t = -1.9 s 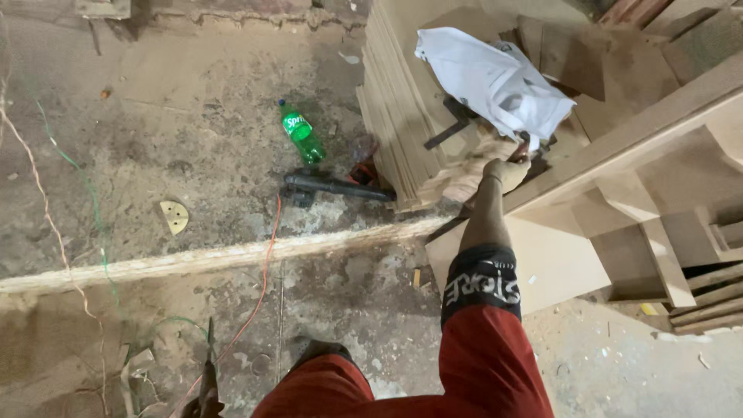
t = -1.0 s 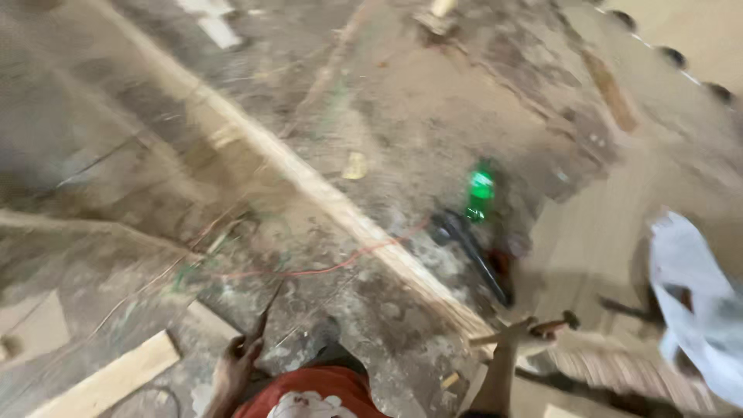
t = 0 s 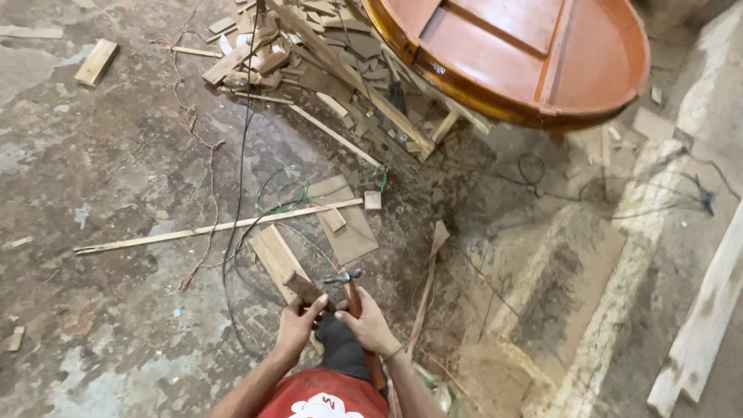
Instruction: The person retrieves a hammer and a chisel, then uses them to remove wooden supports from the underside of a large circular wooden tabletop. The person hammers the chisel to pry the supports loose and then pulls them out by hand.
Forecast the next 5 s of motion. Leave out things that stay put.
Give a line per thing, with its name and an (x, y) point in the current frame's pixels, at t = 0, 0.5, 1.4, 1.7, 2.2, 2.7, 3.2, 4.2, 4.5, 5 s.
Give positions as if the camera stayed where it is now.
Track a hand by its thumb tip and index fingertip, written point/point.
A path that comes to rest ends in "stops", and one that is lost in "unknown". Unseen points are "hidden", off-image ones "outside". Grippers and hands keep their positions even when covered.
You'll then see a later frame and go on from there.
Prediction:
wooden-handled hammer: (360, 319) (380, 174) (442, 53) (457, 25) (459, 37) (478, 39) (487, 16) outside outside outside
wide chisel: (309, 293) (281, 183) (382, 0) (397, 29) (399, 45) (406, 2) (400, 15) (399, 26) (409, 20) (408, 20)
left hand: (323, 298)/(322, 300) (295, 176)/(294, 183) outside/(390, 1) (406, 26)/(404, 29) (406, 43)/(405, 44) outside/(406, 2) (407, 6)/(397, 14) (410, 22)/(403, 25) (421, 16)/(414, 20) (419, 16)/(414, 21)
right hand: (337, 310)/(343, 287) (365, 162)/(364, 159) (447, 41)/(453, 45) (457, 20)/(461, 23) (462, 29)/(466, 35) (478, 30)/(480, 36) (481, 7)/(483, 11) outside outside outside

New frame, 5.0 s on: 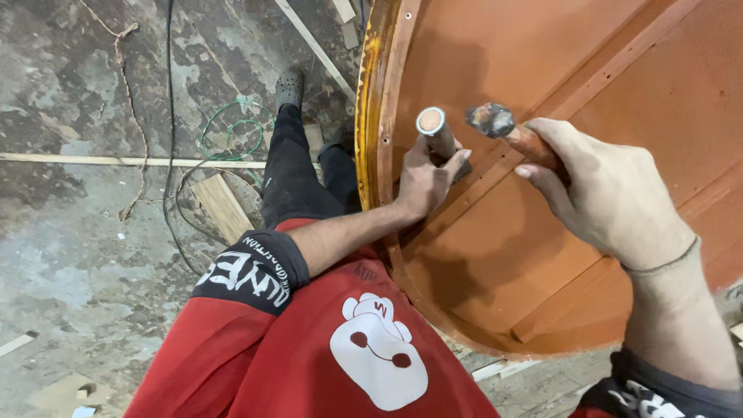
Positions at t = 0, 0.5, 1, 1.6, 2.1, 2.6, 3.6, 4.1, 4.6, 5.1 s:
wooden-handled hammer: (536, 149) (525, 29) (465, 105) (448, 83) (501, 45) outside (532, 32) outside (501, 119) (543, 267)
wide chisel: (442, 140) (451, 146) (448, 141) (449, 133) (453, 137) (456, 144) (464, 144) (458, 143) (456, 149) (432, 145)
left hand: (463, 153)/(452, 149) (471, 155)/(460, 150) (470, 155)/(460, 151) (472, 148)/(465, 149) (474, 150)/(462, 144) (476, 158)/(465, 150) (483, 156)/(476, 152) (481, 156)/(476, 157) (475, 156)/(468, 150) (454, 136)/(449, 145)
right hand: (522, 180)/(535, 143) (498, 59)/(533, 14) (480, 104)/(496, 94) (465, 95)/(484, 94) outside (506, 35)/outside (548, 80)/(601, 68) outside/(584, 2) (510, 144)/(541, 143) (523, 271)/(526, 286)

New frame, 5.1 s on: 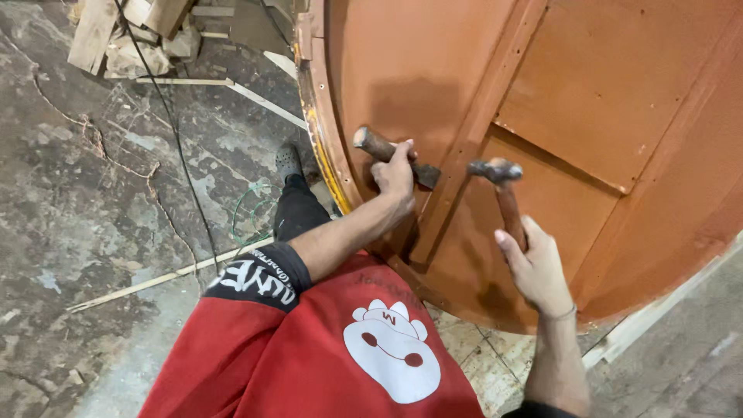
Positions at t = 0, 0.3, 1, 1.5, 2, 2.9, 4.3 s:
wooden-handled hammer: (511, 218) (564, 273) (518, 242) (523, 300) (497, 328) (496, 328) (598, 312)
wide chisel: (395, 157) (393, 162) (385, 159) (392, 143) (408, 47) (503, 205) (500, 212)
left hand: (409, 142)/(410, 151) (410, 148)/(409, 157) (388, 140)/(384, 150) (398, 111)/(396, 130) (434, 33)/(415, 22) (501, 225)/(507, 210) (499, 227)/(503, 211)
right hand: (494, 228)/(506, 241) (555, 267)/(546, 272) (514, 242)/(506, 245) (512, 298)/(504, 296) (495, 325)/(485, 322) (493, 319)/(485, 315) (593, 300)/(578, 305)

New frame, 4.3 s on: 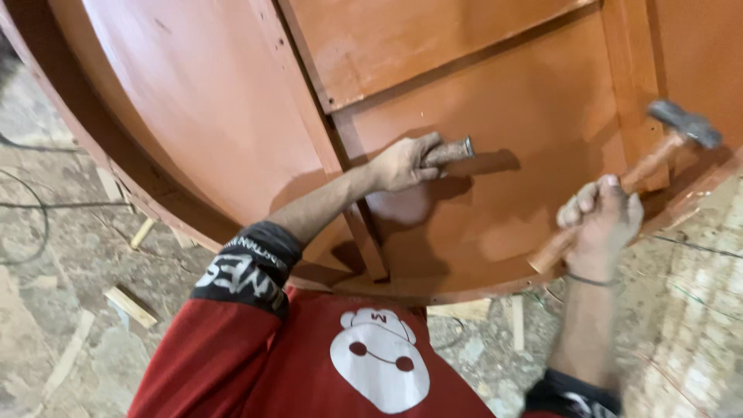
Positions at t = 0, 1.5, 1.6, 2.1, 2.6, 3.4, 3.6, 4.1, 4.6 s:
wooden-handled hammer: (621, 186) (537, 199) (502, 207) (590, 195) (484, 213) (508, 204) (512, 208) (520, 210) (519, 212)
wide chisel: (430, 158) (432, 159) (426, 158) (432, 159) (427, 164) (441, 162) (441, 165) (442, 178) (448, 199)
left hand: (439, 174)/(434, 153) (448, 168)/(444, 162) (448, 168)/(446, 161) (453, 169)/(448, 156) (448, 174)/(442, 164) (462, 179)/(452, 168) (460, 179)/(453, 167) (487, 200)/(475, 180) (479, 217)/(462, 203)
right hand: (605, 173)/(587, 194) (528, 193)/(517, 204) (509, 201)/(506, 213) (550, 192)/(546, 211) (486, 212)/(484, 221) (505, 202)/(496, 211) (508, 203)/(500, 212) (515, 207)/(506, 214) (521, 210)/(509, 217)

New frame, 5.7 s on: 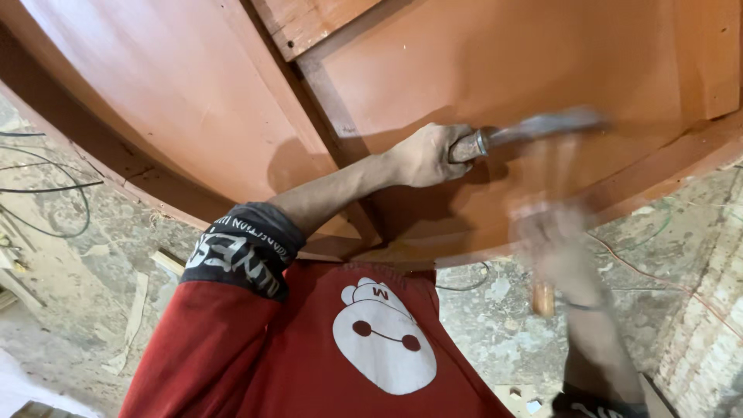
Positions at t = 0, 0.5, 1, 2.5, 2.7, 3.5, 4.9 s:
wooden-handled hammer: (550, 197) (582, 192) (578, 186) (643, 139) (521, 155) (651, 121) (519, 140)
wide chisel: (450, 153) (442, 160) (391, 240) (431, 112) (430, 111) (438, 107) (388, 183)
left hand: (460, 168)/(465, 149) (454, 177)/(461, 149) (416, 228)/(398, 218) (451, 124)/(450, 108) (448, 124)/(446, 110) (449, 120)/(463, 102) (409, 187)/(407, 170)
right hand: (585, 204)/(573, 203) (567, 191)/(555, 201) (558, 187)/(557, 187) (625, 131)/(601, 149) (539, 156)/(530, 166) (603, 120)/(587, 137) (516, 133)/(507, 146)

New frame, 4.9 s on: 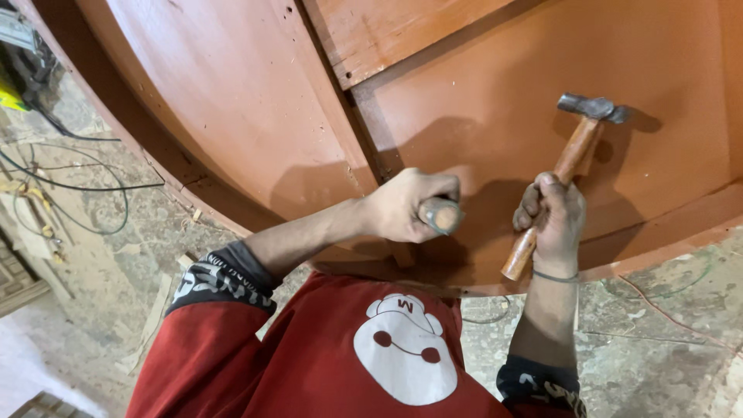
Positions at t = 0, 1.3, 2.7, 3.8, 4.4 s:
wooden-handled hammer: (560, 180) (559, 156) (568, 136) (560, 132) outside
wide chisel: (432, 212) (278, 135) (256, 42) outside outside
long orange wooden support strip: (319, 81) (343, 67) (317, 13) stops
left hand: (452, 218)/(451, 202) (316, 134)/(302, 103) (220, 3)/(205, 1) outside outside
right hand: (558, 173)/(547, 184) (408, 211)/(433, 193) (541, 149)/(609, 140) (543, 143)/(586, 138) (229, 21)/outside

